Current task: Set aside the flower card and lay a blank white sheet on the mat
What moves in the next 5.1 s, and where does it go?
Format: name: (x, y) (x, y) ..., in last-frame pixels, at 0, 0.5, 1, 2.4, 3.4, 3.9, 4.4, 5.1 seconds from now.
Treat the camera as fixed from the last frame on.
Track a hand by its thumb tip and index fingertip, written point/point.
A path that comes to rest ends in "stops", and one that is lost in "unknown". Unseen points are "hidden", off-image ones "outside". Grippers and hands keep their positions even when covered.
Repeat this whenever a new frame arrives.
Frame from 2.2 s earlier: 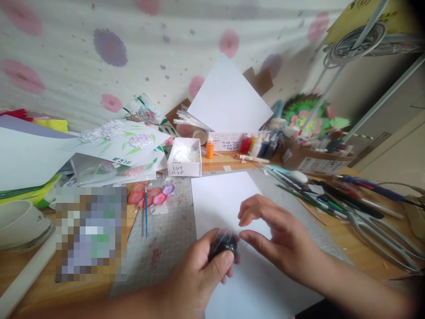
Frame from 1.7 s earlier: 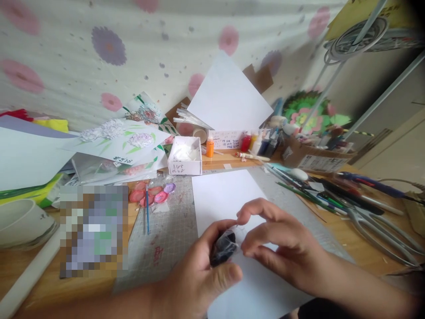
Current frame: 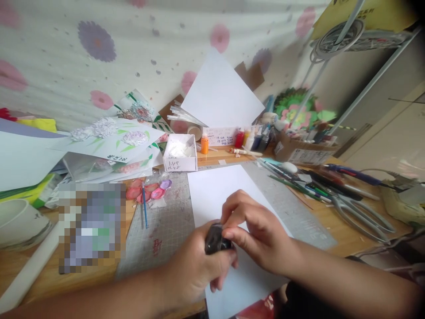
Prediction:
black clay lump in plastic wrap: (217, 240) (222, 240) (217, 231) (224, 248) (224, 249) (221, 244) (218, 242) (221, 246)
small piece of black clay: hidden hidden hidden hidden hidden hidden (242, 241) (270, 225)
left hand: (243, 255)/(234, 257) (244, 256)/(236, 244) (233, 238)/(228, 226) (246, 265)/(236, 264) (247, 264)/(236, 259) (242, 252)/(231, 252) (238, 246)/(228, 250) (241, 258)/(229, 258)
right hand: (228, 234)/(230, 241) (239, 260)/(225, 226) (231, 251)/(220, 224) (230, 275)/(221, 249) (234, 267)/(235, 263) (233, 258)/(229, 241) (231, 251)/(232, 244) (263, 237)/(274, 225)

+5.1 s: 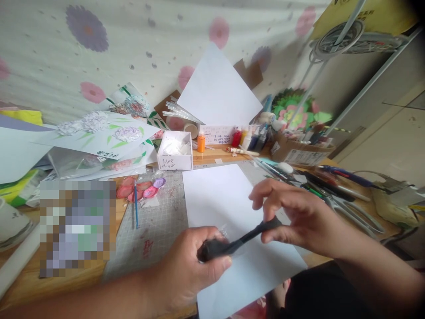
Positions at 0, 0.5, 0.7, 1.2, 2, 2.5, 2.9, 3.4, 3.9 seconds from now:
black clay lump in plastic wrap: (214, 249) (215, 248) (216, 249) (217, 253) (216, 243) (213, 244) (214, 237) (219, 256) (218, 268)
small piece of black clay: (264, 228) (251, 228) (250, 232) (245, 242) (281, 185) (253, 254) (254, 218) (252, 228) (236, 240)
left hand: (234, 262)/(222, 261) (237, 262)/(229, 256) (237, 265)/(229, 256) (238, 270)/(229, 262) (233, 251)/(228, 254) (229, 248)/(222, 249) (223, 239)/(227, 235) (224, 240)/(227, 250) (222, 241)/(218, 258)
right hand: (258, 240)/(269, 228) (246, 239)/(238, 234) (245, 251)/(235, 239) (229, 257)/(229, 255) (275, 186)/(271, 181) (254, 263)/(213, 239) (245, 222)/(236, 224) (226, 239)/(238, 247) (211, 265)/(226, 264)

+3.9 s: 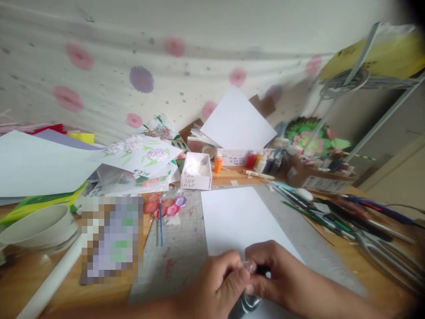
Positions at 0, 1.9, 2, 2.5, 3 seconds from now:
left hand: (250, 268)/(243, 287) (106, 273)/(118, 250) (110, 274)/(122, 251) (117, 271)/(128, 247) (203, 277)/(215, 242)

